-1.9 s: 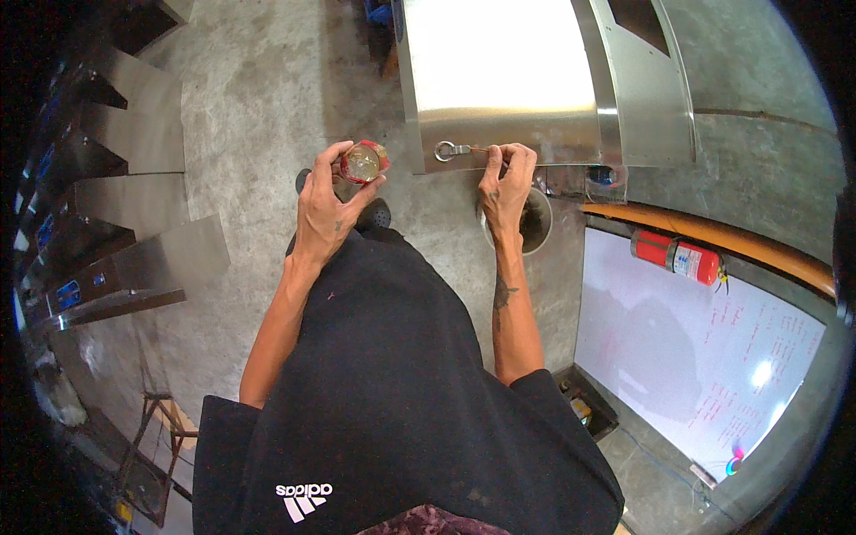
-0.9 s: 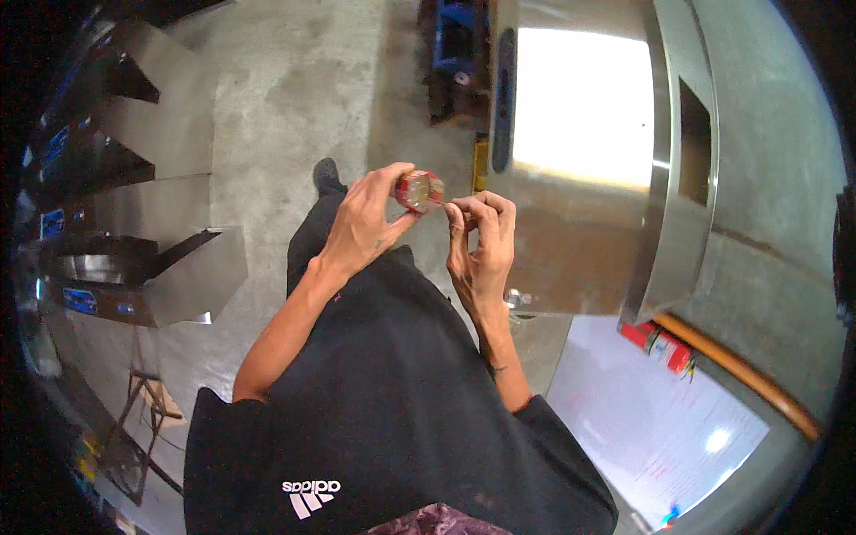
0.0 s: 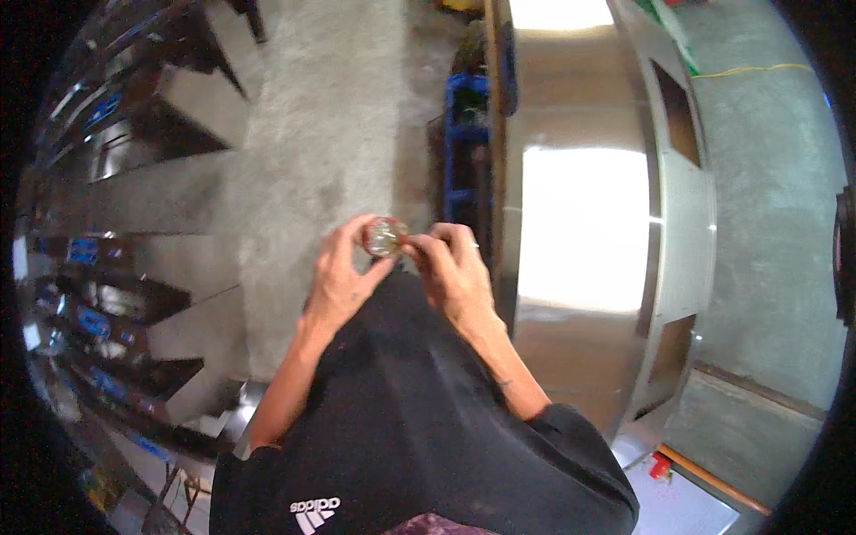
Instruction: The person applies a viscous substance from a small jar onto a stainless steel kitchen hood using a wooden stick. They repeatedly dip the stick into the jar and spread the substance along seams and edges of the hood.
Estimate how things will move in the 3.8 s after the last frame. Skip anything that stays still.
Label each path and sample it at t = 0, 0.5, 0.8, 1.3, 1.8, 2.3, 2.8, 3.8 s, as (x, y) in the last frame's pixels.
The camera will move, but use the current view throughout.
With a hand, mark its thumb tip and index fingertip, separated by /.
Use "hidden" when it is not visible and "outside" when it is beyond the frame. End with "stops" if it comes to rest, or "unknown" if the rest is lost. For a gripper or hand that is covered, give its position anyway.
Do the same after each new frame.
small red-rimmed clear jar: (383, 237) (426, 51) outside outside outside outside outside outside
thin wooden stick: (403, 239) (449, 42) outside outside (573, 6) (534, 5) stops
left hand: (386, 254)/(367, 210) (426, 70)/(417, 33) (466, 9)/outside outside outside outside outside outside
right hand: (411, 249)/(415, 235) (455, 48)/(464, 39) outside (582, 2)/(575, 6) (587, 10)/(579, 13) (537, 9)/(543, 10) (528, 10)/(535, 8) (528, 9)/(535, 8)

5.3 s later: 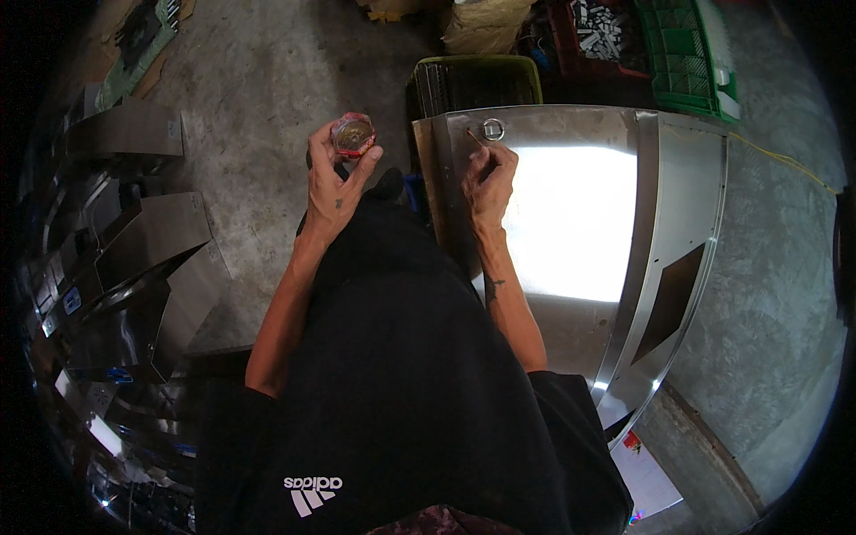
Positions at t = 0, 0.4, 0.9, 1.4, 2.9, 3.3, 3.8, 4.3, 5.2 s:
small red-rimmed clear jar: (352, 135) (352, 137) (356, 138) (385, 143) (393, 148) stops
thin wooden stick: (476, 139) (504, 133) (507, 123) (490, 156) (507, 135) stops
hinged metal ring: (494, 130) (492, 129) (490, 129) (475, 131) stops
left hand: (376, 150)/(343, 120) (375, 152)/(342, 122) (378, 155)/(345, 122) (401, 165)/(373, 122) (407, 172)/(380, 126) stops
right hand: (477, 151)/(490, 148) (501, 143)/(515, 140) (507, 135)/(520, 133) (492, 164)/(501, 159) (518, 143)/(525, 145) stops

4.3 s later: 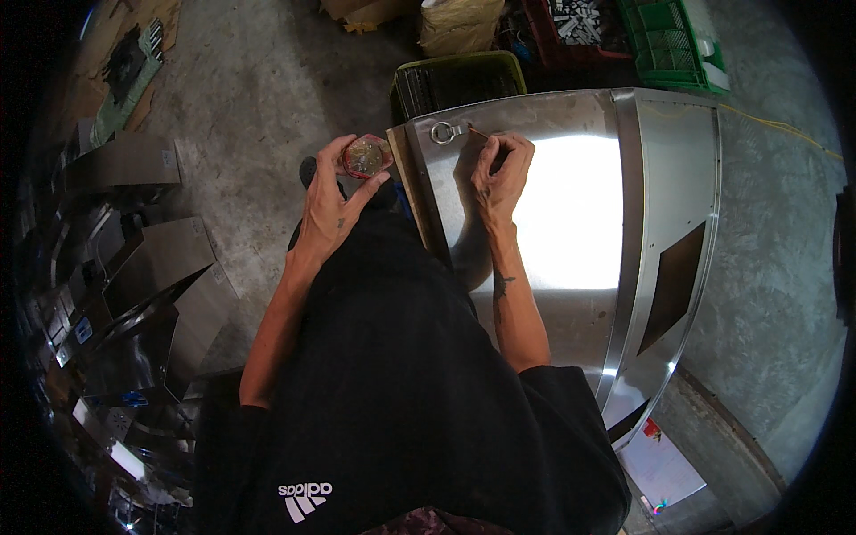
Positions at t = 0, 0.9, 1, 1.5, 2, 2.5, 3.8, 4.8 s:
small red-rimmed clear jar: (364, 157) (365, 157) (364, 157) (364, 158) (364, 159) (365, 159) (426, 139) (548, 75)
thin wooden stick: (480, 132) (479, 131) (479, 131) (480, 131) (480, 132) (479, 132) (463, 144) (648, 105)
right hand: (489, 140)/(499, 139) (488, 139)/(499, 138) (488, 139)/(499, 138) (488, 140)/(497, 141) (488, 140)/(498, 139) (486, 140)/(497, 138) (466, 160)/(481, 148) (668, 111)/(659, 116)

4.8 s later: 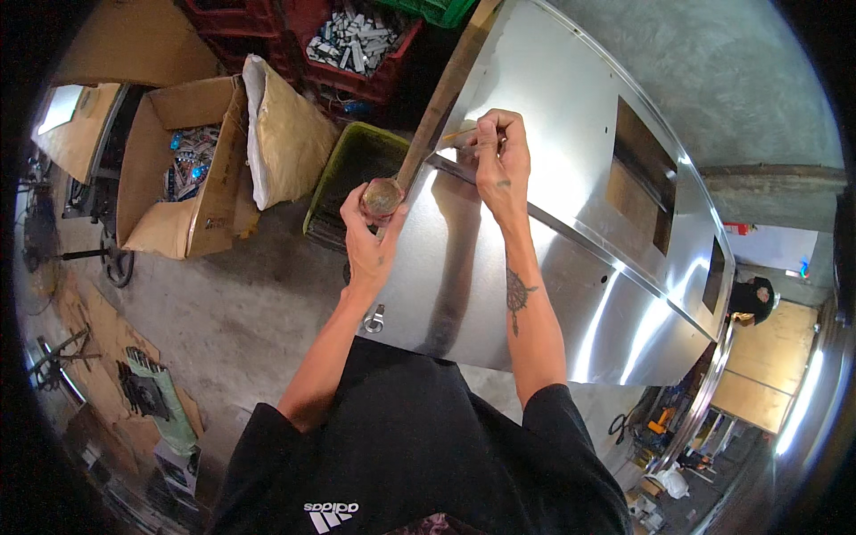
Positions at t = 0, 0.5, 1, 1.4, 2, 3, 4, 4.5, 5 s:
thin wooden stick: (464, 134) (450, 141) (450, 140) (451, 140) (450, 140) (434, 181) (469, 136) stops
right hand: (483, 119)/(482, 123) (468, 126)/(474, 132) (466, 127)/(472, 129) (467, 127)/(473, 130) (470, 126)/(475, 128) (459, 181)/(464, 180) (491, 124)/(491, 130) stops

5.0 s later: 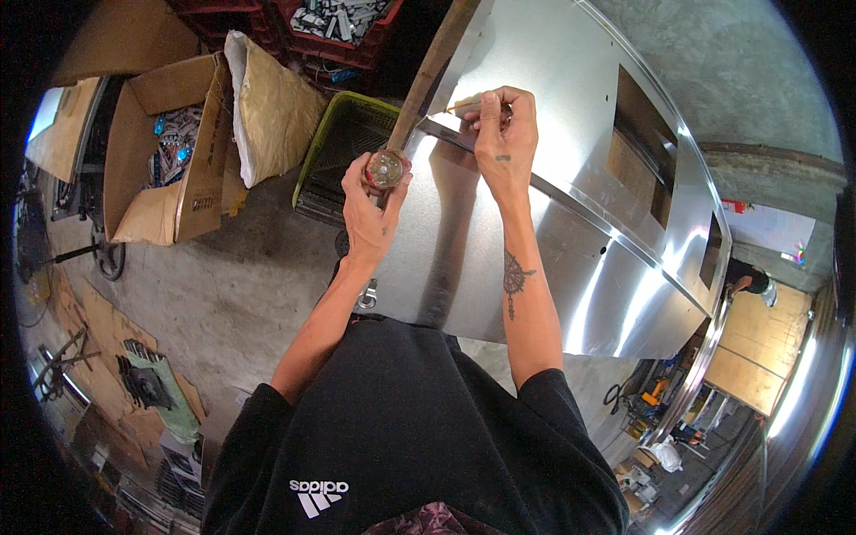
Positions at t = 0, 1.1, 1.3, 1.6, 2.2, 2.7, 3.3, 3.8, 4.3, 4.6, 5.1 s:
small red-rimmed clear jar: (385, 170) (385, 170) (385, 171) (386, 170) (386, 171) (378, 173) (361, 195) stops
thin wooden stick: (463, 107) (461, 109) (463, 109) (453, 125) (404, 165) (482, 103) (454, 117) stops
left hand: (406, 182)/(362, 153) (408, 183)/(362, 155) (407, 183)/(361, 155) (406, 184)/(362, 155) (397, 187)/(364, 155) (399, 185)/(355, 158) (386, 201)/(339, 175) stops
right hand: (486, 94)/(486, 102) (481, 103)/(485, 110) (483, 103)/(486, 111) (474, 125)/(479, 129) (410, 171)/(417, 162) (500, 103)/(501, 110) (472, 111)/(481, 110) stops

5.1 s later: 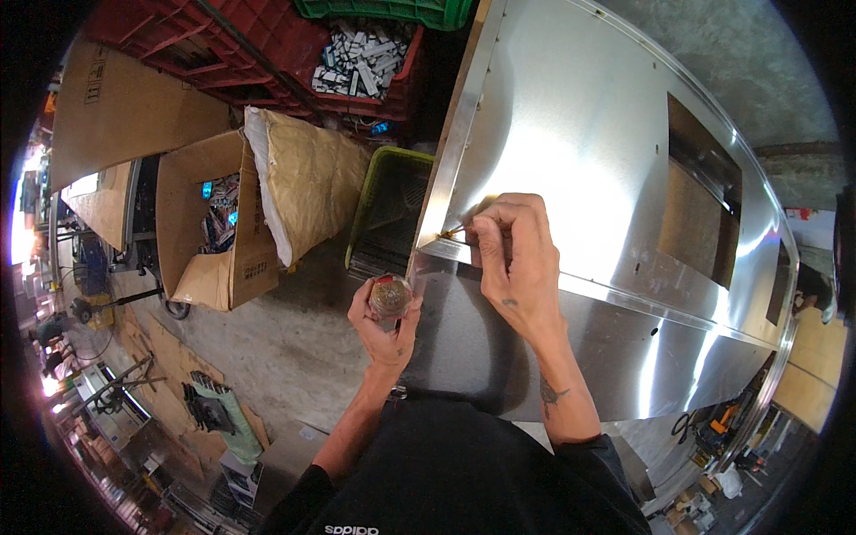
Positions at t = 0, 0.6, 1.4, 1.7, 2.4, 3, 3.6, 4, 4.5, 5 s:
small red-rimmed clear jar: (389, 298) (401, 292) (405, 286) (406, 280) (408, 280) (409, 280) (410, 280) (420, 279) (424, 280) (416, 278)
thin wooden stick: (456, 230) (426, 303) (421, 295) (500, 170) (468, 167) (467, 168) (474, 163) (460, 264) (437, 289) (504, 109)
left hand: (417, 303)/(366, 280) (422, 299)/(374, 279) (422, 298)/(374, 274) (431, 289)/(378, 266) (435, 288)/(381, 265) (436, 288)/(382, 265) (437, 288)/(381, 265) (443, 291)/(391, 265) (441, 292)/(397, 268) (439, 287)/(387, 265)
right hand: (478, 224)/(489, 219) (444, 311)/(446, 298) (448, 295)/(452, 285) (513, 154)/(515, 158) (489, 150)/(495, 148) (487, 150)/(492, 145) (496, 146)/(497, 145) (484, 263)/(492, 256) (453, 288)/(461, 281) (523, 101)/(523, 109)

